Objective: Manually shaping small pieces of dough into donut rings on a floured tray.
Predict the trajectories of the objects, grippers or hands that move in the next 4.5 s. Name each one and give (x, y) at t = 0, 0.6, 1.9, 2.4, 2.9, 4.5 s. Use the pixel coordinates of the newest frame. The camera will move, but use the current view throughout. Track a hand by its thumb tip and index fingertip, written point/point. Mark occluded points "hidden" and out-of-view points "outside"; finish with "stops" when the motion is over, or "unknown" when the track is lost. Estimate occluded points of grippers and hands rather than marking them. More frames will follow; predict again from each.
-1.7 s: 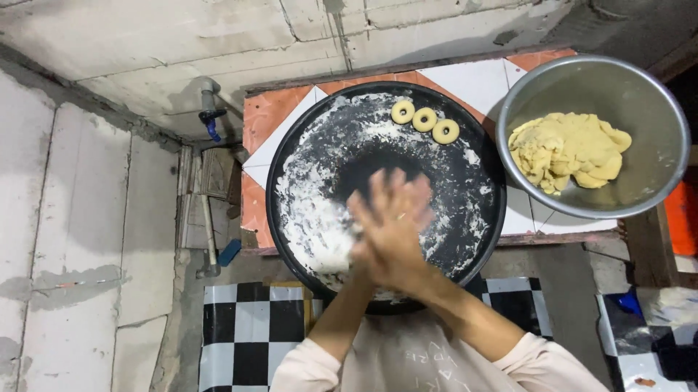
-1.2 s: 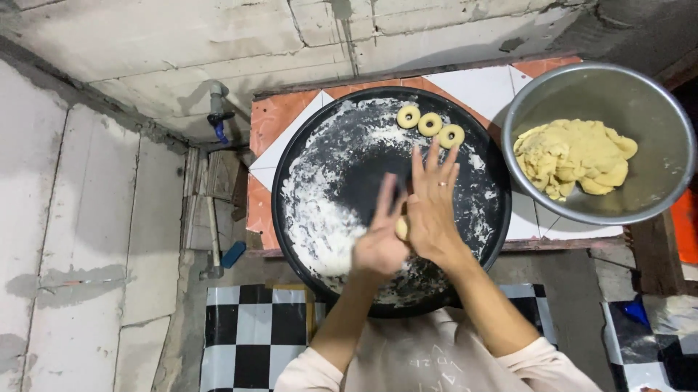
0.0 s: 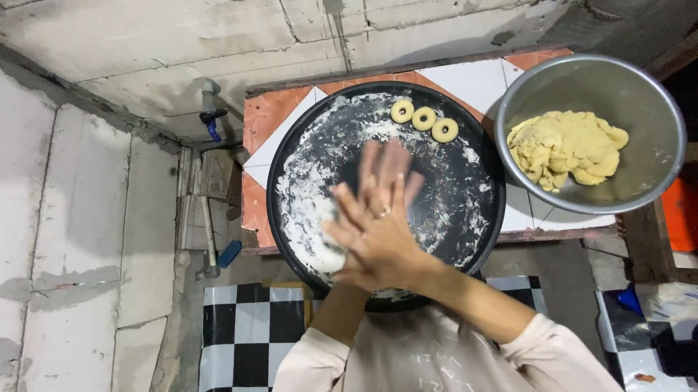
left hand: (324, 205)/(373, 157) (349, 182)/(371, 148) (318, 204)/(360, 161) (297, 203)/(344, 155) (300, 185)/(331, 143) (358, 202)/(368, 168)
right hand: (324, 248)/(318, 185) (351, 218)/(354, 159) (357, 215)/(367, 163) (341, 260)/(334, 200) (329, 248)/(323, 185) (360, 246)/(353, 192)

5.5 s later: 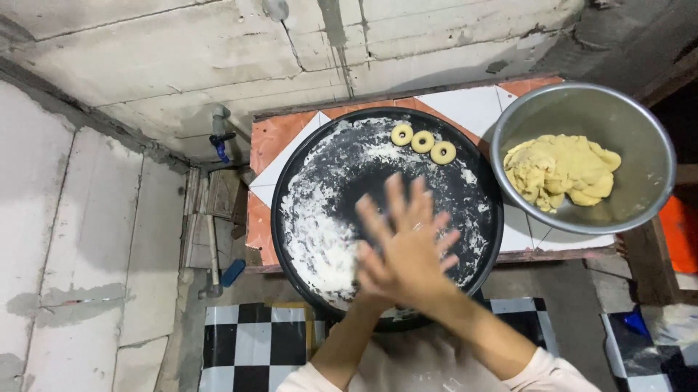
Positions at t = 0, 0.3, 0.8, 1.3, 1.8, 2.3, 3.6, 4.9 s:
small yellow piece of donut dough: hidden hidden (387, 221) (382, 226) (377, 230) (375, 230) (372, 237) (396, 249)
left hand: (348, 230)/(404, 195) (309, 223)/(340, 179) (313, 219)/(359, 170) (337, 190)/(363, 162) (340, 197)/(374, 170) (339, 192)/(380, 159) (325, 197)/(375, 164) (420, 262)/(411, 233)
right hand: (359, 254)/(353, 203) (343, 275)/(335, 225) (362, 226)/(370, 168) (338, 248)/(339, 194) (385, 191)/(396, 148) (363, 182)/(381, 132) (364, 189)/(375, 150) (393, 246)/(402, 215)

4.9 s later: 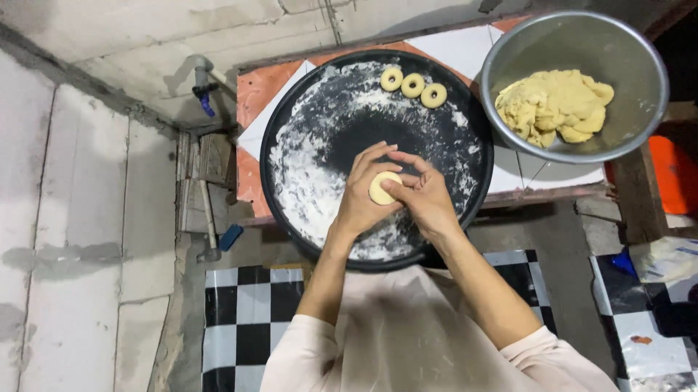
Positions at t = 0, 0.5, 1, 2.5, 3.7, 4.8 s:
small yellow piece of donut dough: (385, 188) (380, 226) (374, 237) (359, 216) (290, 243) (361, 208)
left hand: (409, 200)/(400, 169) (405, 223)/(389, 208) (402, 233)/(384, 221) (380, 229)/(354, 193) (253, 239)/(268, 218) (334, 190)/(355, 173)
right hand: (382, 184)/(392, 156) (374, 230)/(385, 192) (366, 248)/(370, 204) (352, 212)/(354, 187) (331, 234)/(334, 229) (365, 207)/(365, 205)

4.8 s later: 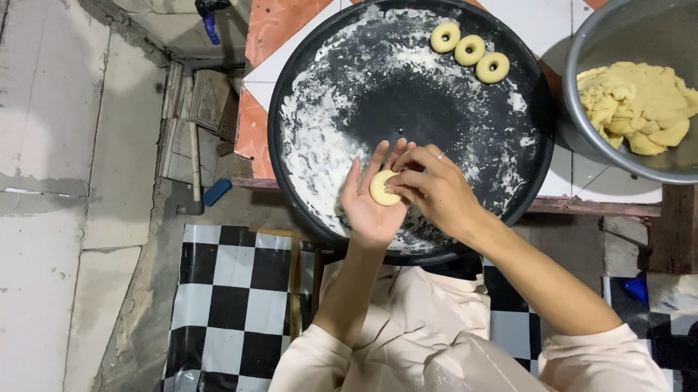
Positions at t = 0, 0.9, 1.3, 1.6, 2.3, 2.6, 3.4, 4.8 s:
small yellow piece of donut dough: (385, 187) (371, 185) (369, 185) (370, 187) (368, 195) (370, 192) (379, 181) (381, 174)
left hand: (355, 159)/(384, 143) (327, 160)/(365, 138) (329, 160)/(364, 138) (349, 163)/(363, 135) (333, 164)/(384, 143) (340, 160)/(392, 141) (380, 156)/(415, 136) (386, 144)/(407, 139)
right hand: (391, 187)/(392, 184) (381, 207)/(373, 187) (377, 209)/(371, 185) (381, 210)/(374, 186) (380, 218)/(374, 199) (388, 206)/(374, 193) (393, 214)/(374, 182) (396, 209)/(378, 182)

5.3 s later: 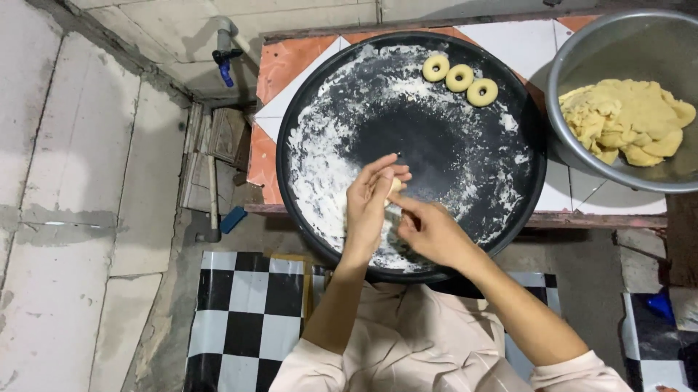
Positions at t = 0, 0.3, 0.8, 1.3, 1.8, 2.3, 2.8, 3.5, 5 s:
small yellow piece of donut dough: (393, 191) (388, 180) (292, 198) (331, 204) (353, 205) (359, 207) (391, 181) (419, 194) (486, 179)
left hand: (390, 169)/(394, 153) (400, 178)/(395, 155) (264, 181)/(289, 173) (299, 180)/(326, 158) (320, 176)/(356, 155) (340, 178)/(379, 163) (381, 174)/(408, 161) (406, 203)/(404, 175) (582, 116)/(579, 96)
right hand: (403, 227)/(384, 192) (401, 224)/(380, 194) (355, 221)/(356, 211) (380, 217)/(376, 208) (358, 233)/(355, 209) (366, 217)/(364, 217) (422, 183)/(389, 209) (481, 188)/(401, 193) (487, 188)/(460, 192)

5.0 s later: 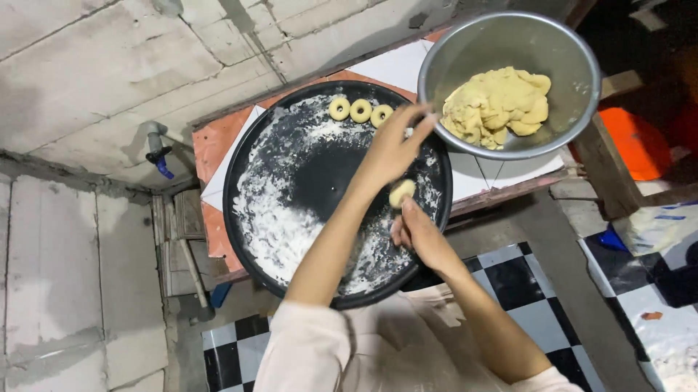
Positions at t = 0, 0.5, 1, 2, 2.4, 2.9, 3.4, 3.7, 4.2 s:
small yellow piece of donut dough: (401, 193) (347, 196) (331, 211) (326, 216) (331, 222) (337, 213) (342, 218) (344, 230) (325, 218)
left hand: (440, 125)/(437, 108) (336, 199)/(352, 187) (316, 201)/(344, 191) (331, 212)/(351, 207) (337, 214)/(354, 208) (334, 212)/(353, 202) (346, 227)/(311, 186) (357, 242)/(356, 212) (337, 218)/(335, 195)
right hand: (402, 201)/(388, 210) (393, 193)/(346, 198) (343, 229)/(326, 216) (342, 237)/(321, 225) (373, 196)/(315, 225) (338, 224)/(335, 248) (347, 209)/(348, 253) (359, 209)/(345, 254) (346, 191)/(341, 252)

